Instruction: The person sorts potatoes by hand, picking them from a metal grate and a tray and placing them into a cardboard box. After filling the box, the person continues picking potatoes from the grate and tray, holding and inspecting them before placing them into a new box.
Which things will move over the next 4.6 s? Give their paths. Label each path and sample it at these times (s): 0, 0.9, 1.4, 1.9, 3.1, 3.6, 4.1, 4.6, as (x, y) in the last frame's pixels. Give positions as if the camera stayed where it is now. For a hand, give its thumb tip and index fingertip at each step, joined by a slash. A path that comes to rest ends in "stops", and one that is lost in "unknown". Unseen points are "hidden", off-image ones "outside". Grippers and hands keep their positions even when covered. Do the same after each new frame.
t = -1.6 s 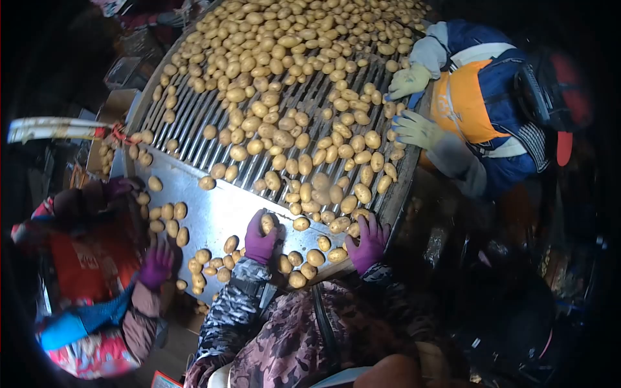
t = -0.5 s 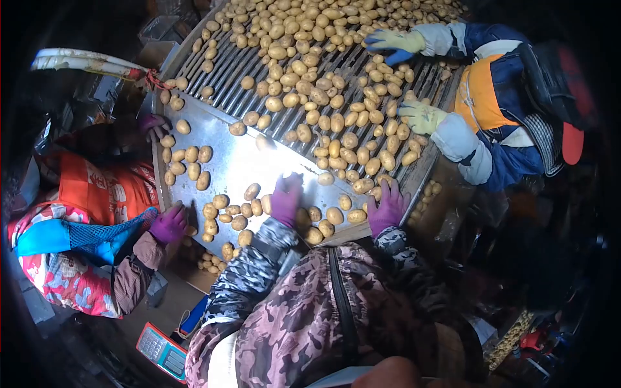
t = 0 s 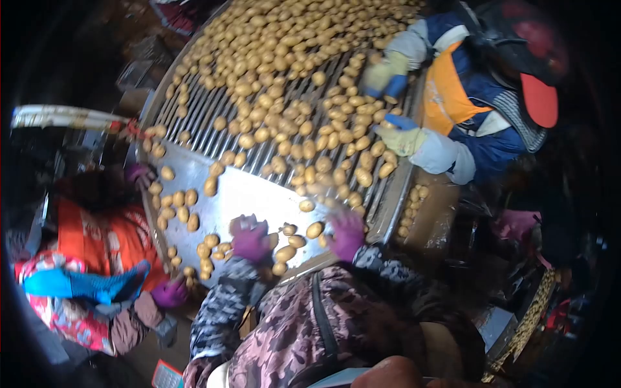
left hand: (269, 240)/(266, 223) (291, 236)/(295, 226) (293, 245)/(299, 239) (338, 170)/(338, 146) (294, 234)/(307, 241) (290, 237)/(303, 242) (288, 240)/(302, 241) (280, 241)/(300, 241)
right hand: (329, 233)/(330, 213) (351, 158)/(350, 147) (351, 167)/(340, 150) (341, 162)/(337, 154) (412, 137)/(422, 123) (331, 231)/(331, 217) (318, 204)/(314, 199) (304, 182)/(303, 163)

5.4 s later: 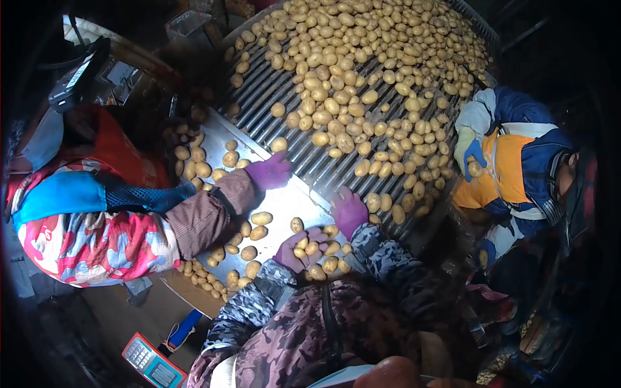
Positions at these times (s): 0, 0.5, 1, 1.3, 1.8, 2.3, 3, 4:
handful of small potatoes: (306, 248) (317, 219) (319, 237) (311, 234) (296, 221) (295, 211) (294, 253) (288, 250)
left hand: (303, 232)/(321, 229) (315, 206)/(331, 202) (310, 217)/(333, 213) (326, 232)/(325, 214) (286, 207)/(304, 199) (283, 198)/(304, 191) (287, 246)/(300, 240) (280, 235)/(297, 235)
right hand: (334, 205)/(334, 196) (327, 224)/(326, 204) (357, 213)/(353, 203) (317, 231)/(316, 212) (321, 158)/(319, 143) (311, 185)/(309, 176) (288, 168)/(289, 153) (315, 216)/(311, 195)

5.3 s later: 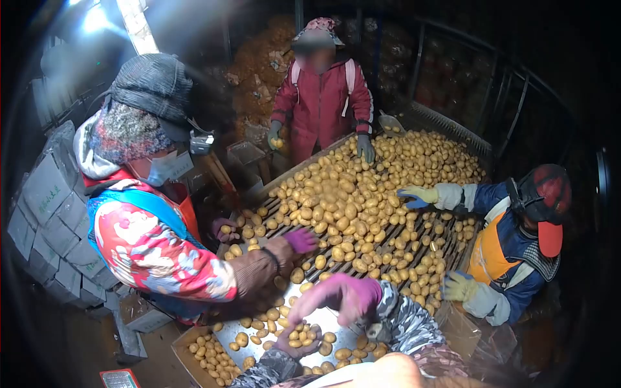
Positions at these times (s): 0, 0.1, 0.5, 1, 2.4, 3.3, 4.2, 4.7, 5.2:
handful of small potatoes: (302, 336) (300, 336) (292, 335) (286, 338) (286, 332) (315, 350) (310, 345) (310, 345) (303, 356)
left hand: (288, 326)/(309, 323) (291, 326)/(306, 323) (285, 325)/(300, 322) (280, 328)/(294, 325) (277, 321)/(292, 320) (308, 339)/(323, 340) (299, 333)/(315, 333) (300, 336)/(316, 334) (307, 352)/(318, 344)
right hand: (347, 324)/(303, 317) (362, 351)/(305, 353) (387, 359)/(313, 366) (374, 359)/(290, 357) (328, 304)/(339, 282) (368, 318)/(375, 305) (418, 277)/(417, 273) (361, 304)/(364, 291) (308, 353)/(307, 343)

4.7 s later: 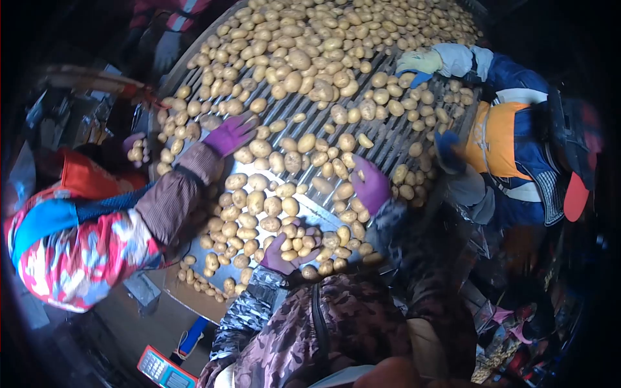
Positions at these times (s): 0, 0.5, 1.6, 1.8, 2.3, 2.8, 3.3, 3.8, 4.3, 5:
handful of small potatoes: (298, 242) (293, 259) (292, 256) (288, 250) (286, 271) (273, 281) (274, 283) (279, 276) (275, 265) (297, 263)
large yellow potato: hidden hidden hidden hidden hidden hidden hidden (322, 220) (285, 214) (343, 247)
left hand: (283, 232)/(301, 223) (297, 253)/(307, 238) (286, 242)/(303, 239) (278, 240)/(297, 234) (273, 259)/(295, 256) (264, 268)/(280, 263) (267, 274)/(281, 267) (273, 273)/(281, 258) (265, 260)/(279, 248) (284, 249)/(306, 247)
right hand: (351, 176)/(352, 158) (298, 261)/(294, 248) (312, 195)/(309, 179) (295, 202)/(292, 187) (313, 264)/(308, 252) (308, 247)/(302, 238) (294, 256)/(297, 252) (318, 233)/(312, 215) (282, 225)/(271, 210) (338, 235)/(331, 230)

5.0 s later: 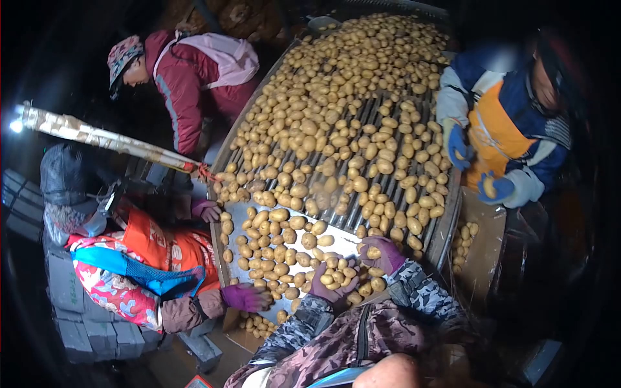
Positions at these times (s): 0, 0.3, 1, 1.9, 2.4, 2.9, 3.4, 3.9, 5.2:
handful of small potatoes: (337, 274) (376, 270) (412, 280) (360, 276) (420, 276) (461, 272) (464, 266) (460, 255) (492, 345)
large yellow potato: (374, 253) (411, 259) (447, 285) (446, 233) (502, 259) (525, 260) hidden hidden hidden
left hand: (324, 263)/(342, 259) (371, 257)/(379, 261) (405, 262)/(419, 265) (351, 263)/(366, 259) (414, 253)/(432, 260) (455, 249)/(471, 257) (457, 246)/(471, 252) (450, 239)/(464, 238) (497, 348)/(512, 329)
right hand: (366, 242)/(361, 242) (411, 243)/(404, 245) (452, 272)/(443, 268) (446, 227)/(439, 221) (494, 257)/(505, 243) (522, 259)/(524, 255) unknown

